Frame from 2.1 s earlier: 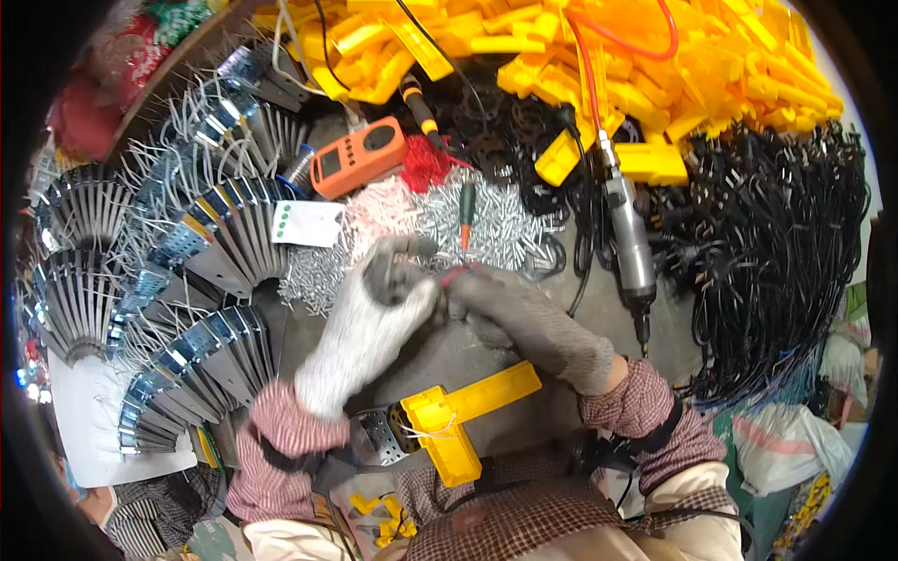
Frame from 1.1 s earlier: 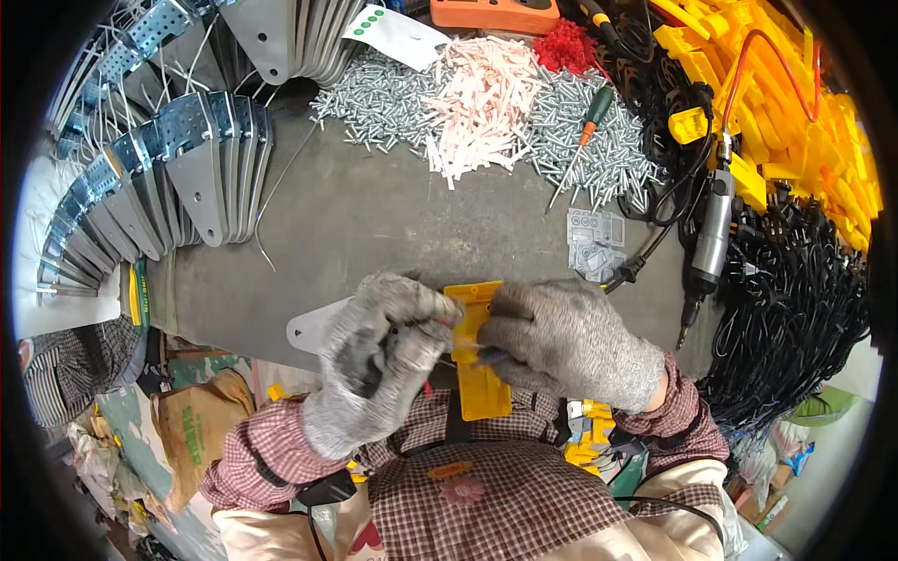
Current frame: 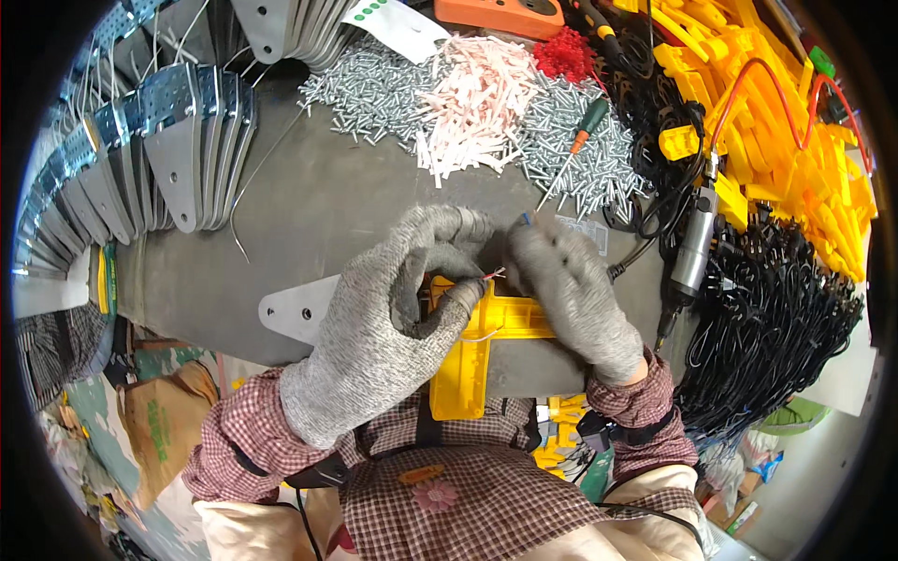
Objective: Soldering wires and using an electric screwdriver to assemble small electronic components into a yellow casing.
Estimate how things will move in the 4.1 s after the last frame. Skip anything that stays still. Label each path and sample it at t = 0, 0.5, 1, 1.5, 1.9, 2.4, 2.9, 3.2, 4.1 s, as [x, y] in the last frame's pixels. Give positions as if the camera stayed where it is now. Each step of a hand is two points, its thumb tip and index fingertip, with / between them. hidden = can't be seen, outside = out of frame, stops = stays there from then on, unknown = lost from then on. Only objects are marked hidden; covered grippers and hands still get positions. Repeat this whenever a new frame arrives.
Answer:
yellow casing half with metal heating plate: [467, 330] [467, 330] [467, 330] [467, 330] [467, 330] [467, 330] [467, 330] [467, 330] [445, 349]
black power cord: [634, 255] [633, 255] [626, 261] [618, 270] [615, 269] [617, 282] stops
left hand: [471, 303]/[471, 250] [452, 297]/[459, 270] [449, 299]/[459, 277] [464, 324]/[458, 289] [470, 322]/[457, 256] [455, 318]/[504, 292] [447, 311]/[484, 272] [432, 292]/[461, 243] [419, 347]/[451, 317]
right hand: [511, 252]/[498, 270] [494, 276]/[489, 265] [483, 293]/[482, 272] [481, 303]/[479, 284] [477, 311]/[479, 297] [474, 317]/[482, 285] [476, 314]/[473, 281] [478, 296]/[473, 275] [509, 356]/[497, 309]

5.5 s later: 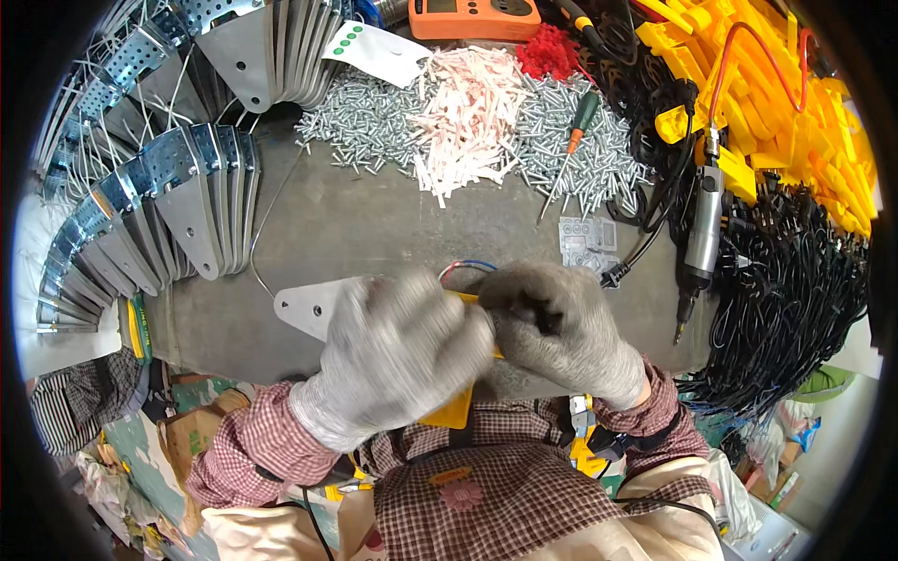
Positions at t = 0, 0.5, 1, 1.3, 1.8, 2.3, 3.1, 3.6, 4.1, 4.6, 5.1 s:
black power cord: [626, 265] [615, 260] [618, 263] [620, 262] [610, 284] stops
black and yellow soldering iron: [581, 21] [581, 21] [581, 21] [581, 21] [581, 21] [683, 34] [564, 145] [564, 142] [563, 144] [562, 146] [650, 105]
silver solder wire: [261, 227] [261, 227] [261, 227] [261, 227] [256, 226] [275, 198] [415, 254] [455, 266] [457, 269] [457, 270] [456, 305]
left hand: [449, 334]/[464, 324] [457, 341]/[457, 313] [442, 337]/[477, 317] [450, 314]/[460, 283] [239, 317]/[250, 291] [287, 276]/[294, 257] [415, 261]/[436, 245] [419, 256]/[453, 235] [431, 264]/[463, 240] [433, 268]/[466, 240] unknown
right hand: [491, 326]/[487, 294] [496, 326]/[486, 306] [478, 334]/[474, 292] [480, 330]/[475, 292] [538, 102]/[555, 73] [689, 35]/[699, 23] [594, 79]/[568, 100] [598, 80]/[571, 98] [597, 80]/[571, 98] [593, 82]/[567, 102] [684, 69]/[646, 77]

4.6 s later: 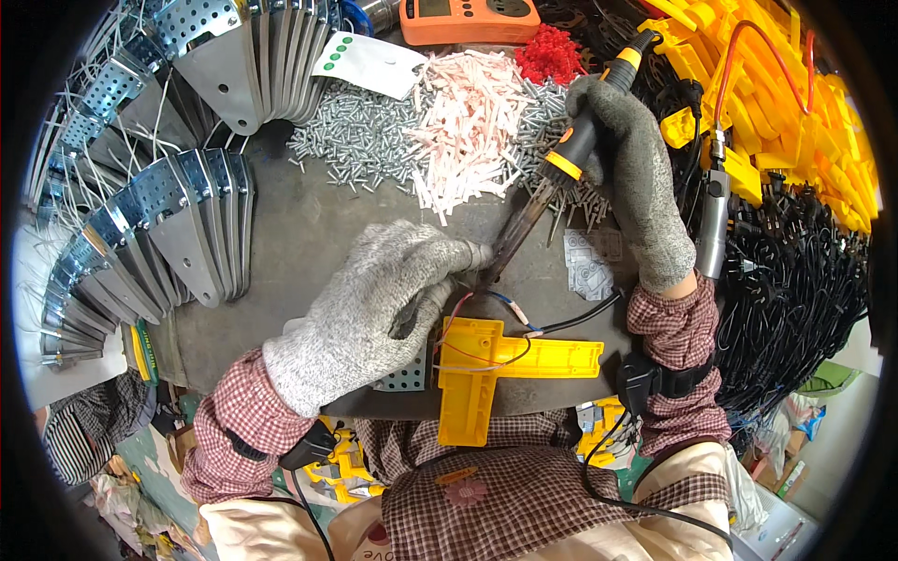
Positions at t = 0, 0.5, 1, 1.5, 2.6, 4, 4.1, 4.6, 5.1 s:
yellow casing half with metal heating plate: [470, 356] [470, 356] [470, 356] [470, 356] [470, 356] [494, 359] [488, 354] [486, 343] [487, 339]
black power cord: [608, 300] [608, 300] [608, 300] [608, 300] [608, 300] [667, 278] [656, 279] [645, 294] [666, 282]
black and yellow soldering iron: [567, 158] [647, 115] [631, 163] [589, 187] [653, 149] [572, 15] stops
silver solder wire: [462, 285] [466, 332] [471, 401] [481, 358] hidden [266, 295] stops
right hand: [597, 88]/[570, 108] [692, 74]/[652, 82] [681, 90]/[635, 104] [630, 98]/[590, 122] [706, 81]/[666, 83] [558, 339]/[543, 320] [543, 335]/[529, 327] [521, 274]/[521, 269] [537, 258]/[540, 234]

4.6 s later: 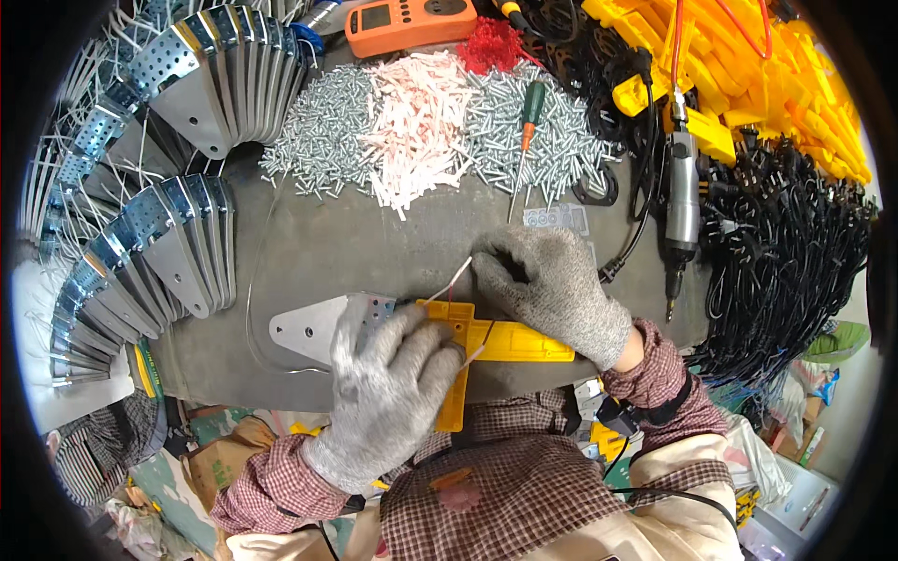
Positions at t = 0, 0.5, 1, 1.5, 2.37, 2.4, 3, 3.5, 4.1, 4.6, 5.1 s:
yellow casing half with metal heating plate: [456, 334] [462, 330] [434, 286] [434, 293] [431, 304] [428, 300] [432, 295] [430, 286] [413, 293] stops
black power cord: [615, 266] [633, 251] [621, 242] [603, 229] [551, 267] [550, 268] [528, 283] [591, 254] [548, 268] stops
green and orange hand screwdriver: [529, 126] [529, 126] [531, 137] [522, 280] [483, 109] stops
left hand: [437, 378]/[448, 354] [432, 378]/[451, 350] [457, 357]/[449, 318] [474, 359]/[451, 319] [435, 364]/[443, 298] [427, 367]/[432, 306] [430, 340]/[440, 310] [453, 358]/[453, 322] [456, 380]/[444, 330] [445, 383]/[435, 330] [457, 380]/[438, 332]
right hand: [483, 263]/[485, 258] [492, 243]/[494, 220] [537, 162]/[538, 111] [480, 290]/[486, 267] [572, 255]/[575, 195] [583, 285]/[584, 232] [570, 298]/[556, 269] [471, 320]/[433, 284] [721, 40]/outside [815, 107]/[805, 75] [824, 107]/[825, 101]

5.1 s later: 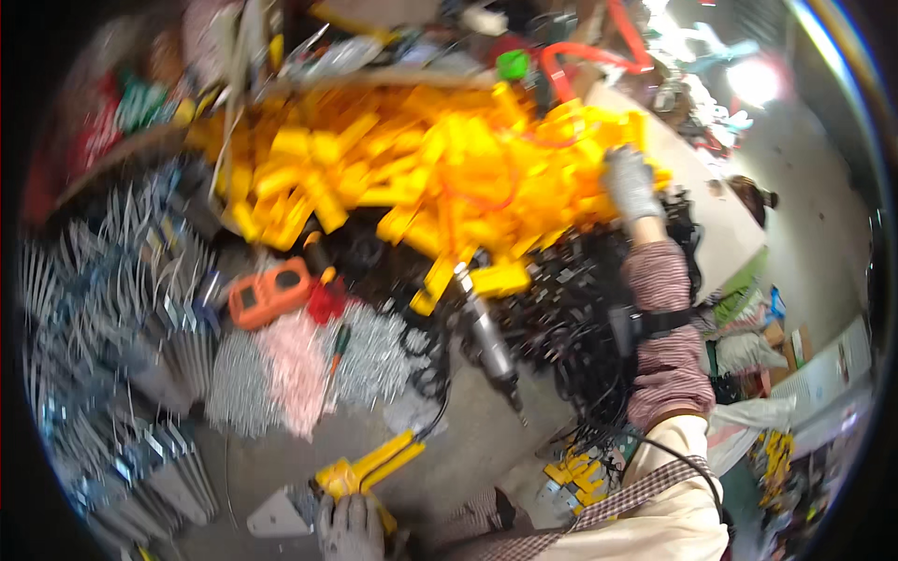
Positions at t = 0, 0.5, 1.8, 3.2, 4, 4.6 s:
yellow casing half with metal heating plate: [340, 480] [355, 480] [327, 498] stops
yellow casing cover: [624, 140] [517, 385] [369, 478] [361, 488] stops
left hand: [396, 525]/[368, 498] [421, 529]/[374, 495] [258, 410]/[235, 389] [338, 529]/[339, 500] [263, 424]/[245, 405] [326, 436]/[321, 425]
right hand: [616, 167]/[616, 159] [494, 382]/[480, 368] [255, 389]/[249, 373] [373, 473]/[353, 460] [257, 396]/[248, 383] [248, 371]/[243, 354]

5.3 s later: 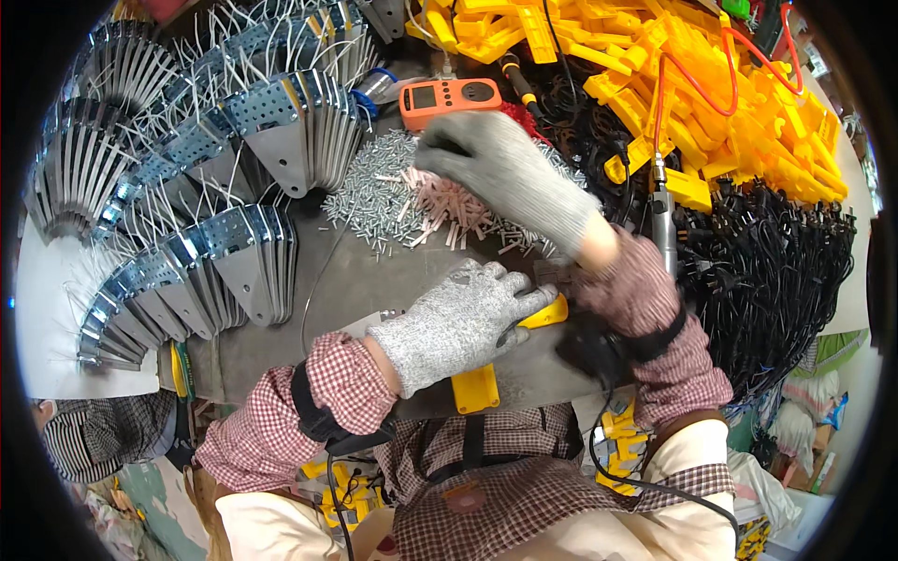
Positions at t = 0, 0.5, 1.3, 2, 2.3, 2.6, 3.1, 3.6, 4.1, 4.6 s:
yellow casing half with metal heating plate: [409, 325] [398, 318] [427, 337] [426, 356] [424, 355] [400, 321] [415, 320] [420, 323] [417, 326] [432, 321]
yellow casing cover: [477, 376] [479, 377] [472, 337] [472, 338] [464, 338] [480, 380] [482, 386] [484, 392] [481, 396] [490, 395]
silver power screwdriver: [664, 236] [664, 236] [664, 236] [664, 236] [664, 236] [661, 229] [689, 295] [701, 297] [658, 270] [682, 276]
left hand: [525, 335]/[537, 298] [530, 334]/[544, 294] [426, 280]/[436, 264] [444, 336]/[464, 293] [437, 333]/[453, 292] [525, 337]/[540, 284] [547, 333]/[542, 292] [540, 333]/[551, 284] [535, 341]/[539, 293] [542, 335]/[544, 292]
right hand: [426, 163]/[427, 154] [560, 331]/[564, 316] [551, 332]/[556, 320] [546, 327]/[545, 307] [590, 309]/[600, 274] [648, 255]/[678, 219] [730, 315]/[713, 228] [750, 316]/[723, 264] [723, 273]/[662, 211] [741, 279]/[713, 213]

